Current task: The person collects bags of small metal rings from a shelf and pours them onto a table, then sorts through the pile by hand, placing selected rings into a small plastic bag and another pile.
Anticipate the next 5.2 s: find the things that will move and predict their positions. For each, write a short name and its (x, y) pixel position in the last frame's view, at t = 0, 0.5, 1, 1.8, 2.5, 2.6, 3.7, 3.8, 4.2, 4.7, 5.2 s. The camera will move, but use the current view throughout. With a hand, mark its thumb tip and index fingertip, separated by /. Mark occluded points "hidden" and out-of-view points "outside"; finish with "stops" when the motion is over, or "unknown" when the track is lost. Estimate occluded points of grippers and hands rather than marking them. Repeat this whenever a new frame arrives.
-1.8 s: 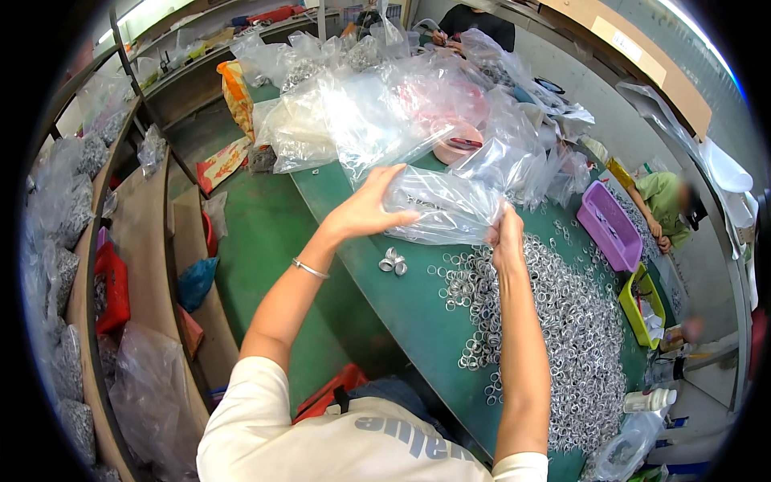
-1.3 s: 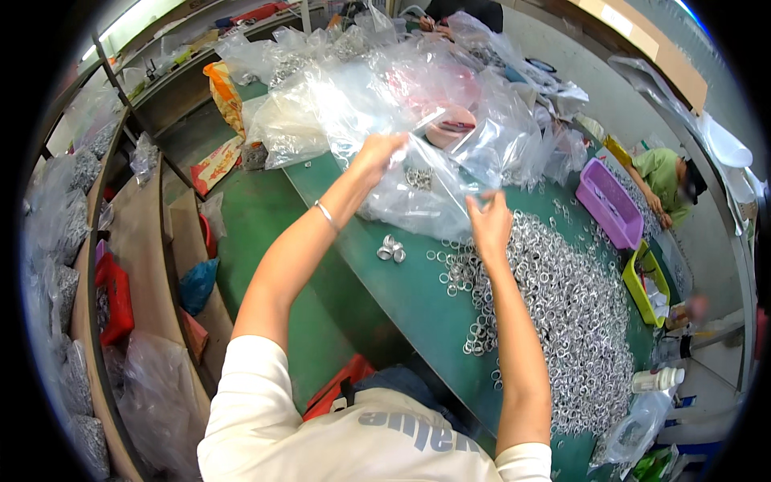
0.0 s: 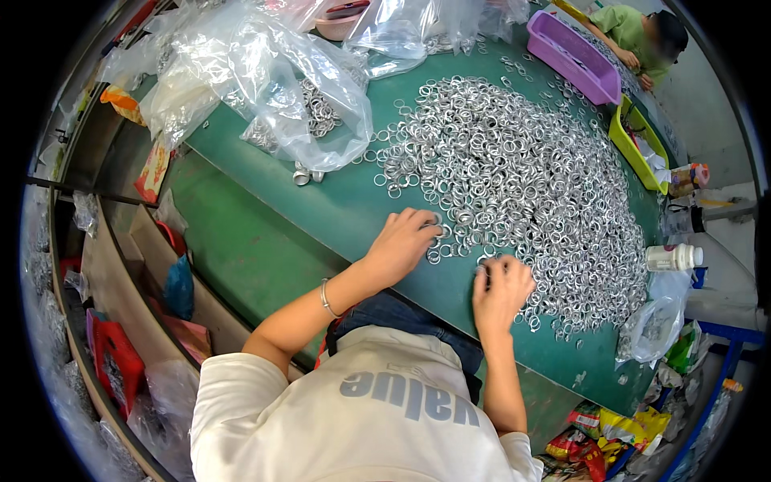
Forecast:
small silver ring: hidden hidden hidden hidden hidden hidden (474, 279) (484, 278) (486, 293) (479, 299) (473, 310)
handful of silver rings: (438, 247) (430, 250) (423, 245) (405, 261) stops
left hand: (427, 245)/(440, 233) (404, 246)/(406, 237) (405, 237)/(407, 229) (413, 259)/(421, 242) (406, 260)/(423, 240) (408, 262)/(428, 244) (316, 137)/(319, 138) (330, 140)/(330, 141) (333, 118)/(335, 105) (333, 120)/(333, 117) (336, 128)/(338, 121)
right hand: (485, 272)/(487, 261) (484, 258)/(486, 251) (479, 258)/(484, 254) (463, 269)/(464, 250) (458, 273)/(461, 258) (462, 277)/(464, 263) (475, 289)/(476, 283) (480, 287)/(482, 283) (485, 301)/(484, 295) (479, 306)/(479, 301) (476, 314)/(474, 310)

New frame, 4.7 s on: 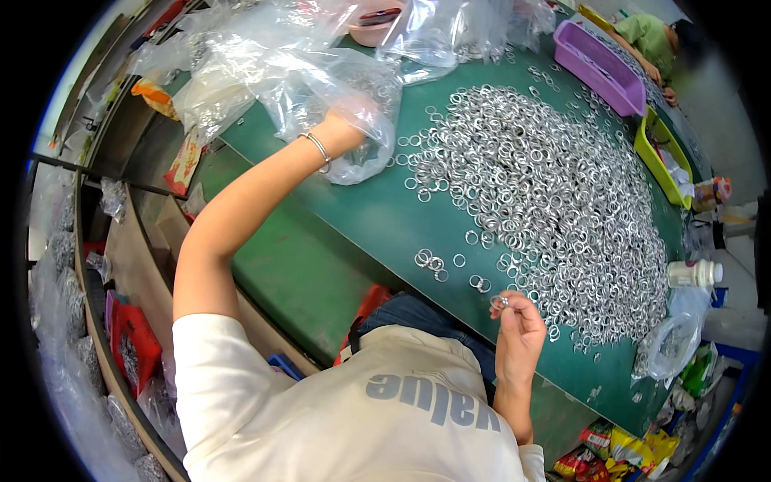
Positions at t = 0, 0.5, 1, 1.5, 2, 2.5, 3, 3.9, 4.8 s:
small silver ring: (501, 302) (494, 312) (494, 313) (482, 309) (481, 313) (474, 322) (477, 324) (477, 283) hidden
small silver ring: hidden hidden hidden (468, 289) (470, 298) (463, 314) (457, 323) hidden hidden
handful of silver rings: (430, 263) (430, 263) (430, 263) (430, 263) (430, 263) (430, 263) (430, 263) (430, 263) (418, 236)
left hand: (366, 123)/(365, 120) (369, 131)/(371, 125) (356, 130)/(360, 118) (454, 280)/(460, 285) (459, 293)/(461, 307) (462, 311)/(460, 324) (461, 320)/(461, 328) (327, 115)/(332, 104) (425, 260)/(435, 249)
right hand: (500, 309)/(501, 304) (497, 316)/(495, 312) (498, 316)/(495, 310) (489, 312)/(484, 306) (486, 316)/(482, 309) (478, 321)/(475, 314) (475, 321)/(473, 314) (471, 291)/(481, 276) (491, 250)/(500, 230)

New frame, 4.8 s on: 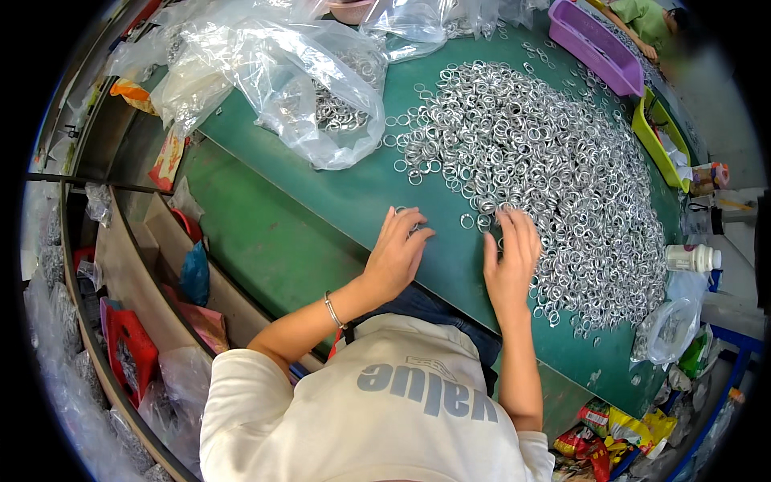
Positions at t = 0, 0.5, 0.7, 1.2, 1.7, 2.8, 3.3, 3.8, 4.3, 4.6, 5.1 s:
handful of silver rings: (412, 222) (397, 222) hidden hidden hidden (408, 237) (416, 234) (409, 236) stops
left hand: (420, 246)/(431, 234) (413, 242)/(421, 228) (418, 242)/(427, 232) (422, 246)/(426, 232) (435, 251)/(443, 234) (414, 258)/(412, 224) (420, 259)/(424, 232) (404, 264)/(403, 239) (410, 234)/(412, 205) (409, 201)/(411, 181) (395, 175)/(396, 156)
right hand: (489, 236)/(499, 215) (457, 227)/(462, 202) (450, 208)/(454, 183) (474, 205)/(482, 191) (477, 174)/(482, 170) (444, 236)/(449, 220) (468, 216)/(468, 211) (439, 207)/(441, 187) (431, 212)/(428, 190) (438, 200)/(434, 180) (448, 208)/(440, 188)

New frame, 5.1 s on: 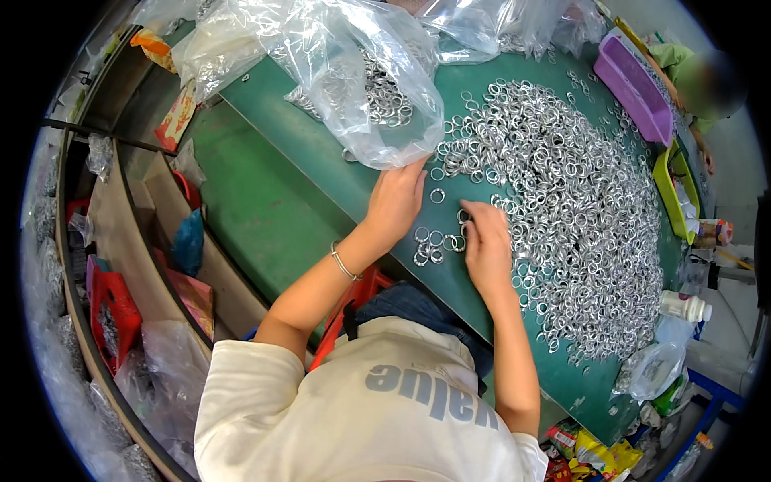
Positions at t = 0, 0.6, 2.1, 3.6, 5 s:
handful of silver rings: (432, 246) (436, 245) (434, 242) (401, 295) (419, 322)
left hand: (425, 181)/(430, 162) (432, 222)/(444, 213) (406, 277)/(410, 282) (413, 279)/(428, 288) (444, 309)/(449, 320)
right hand: (473, 223)/(468, 202) (468, 218)/(468, 211) (434, 258)/(439, 243) (411, 319)/(408, 299) (499, 288)/(506, 277)

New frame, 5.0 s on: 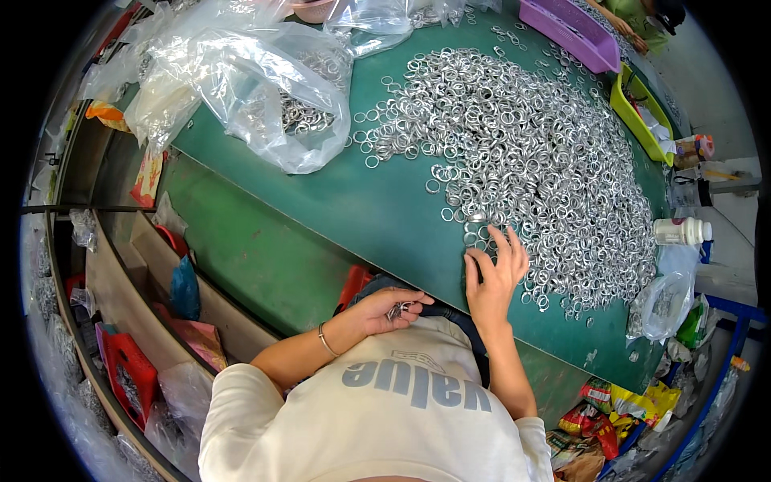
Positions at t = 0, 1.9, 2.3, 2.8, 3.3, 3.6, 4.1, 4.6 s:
handful of silver rings: (399, 311) (426, 309) (423, 315) (267, 166) hidden hidden hidden hidden
left hand: (421, 292)/(429, 302) (431, 291)/(449, 302) (438, 300)/(445, 310) (264, 135)/(279, 128) (262, 87)/(256, 80) (430, 218)/(451, 182) (458, 281)/(485, 256) (465, 239)/(490, 230)
right hand: (467, 258)/(471, 245) (460, 310)/(475, 286) (474, 330)/(482, 316) (522, 305)/(533, 293) (484, 286)/(528, 269) (459, 257)/(500, 235) (464, 263)/(469, 236) (557, 272)/(563, 268)

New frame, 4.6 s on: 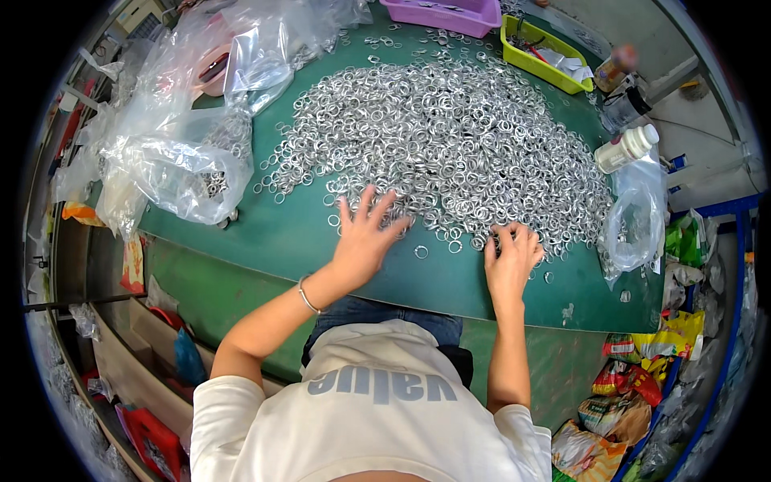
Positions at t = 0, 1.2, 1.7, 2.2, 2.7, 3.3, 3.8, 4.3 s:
small cluster of silver rings: hidden (385, 231) (416, 244) (417, 249) (420, 260) (409, 256) (412, 266) (406, 262)
left hand: (387, 238)/(406, 222) (356, 187)/(359, 161) (371, 224)/(378, 208) (364, 208)/(351, 192) (402, 260)/(413, 248) (383, 270)/(391, 258) (396, 271)/(402, 252) (384, 246)/(382, 227)
right hand: (492, 239)/(496, 233) (387, 258)/(385, 235) (425, 271)/(422, 254) (433, 246)/(435, 235) (461, 258)/(465, 249) (434, 272)/(434, 261) (427, 269)/(429, 257) (428, 261)/(430, 255)

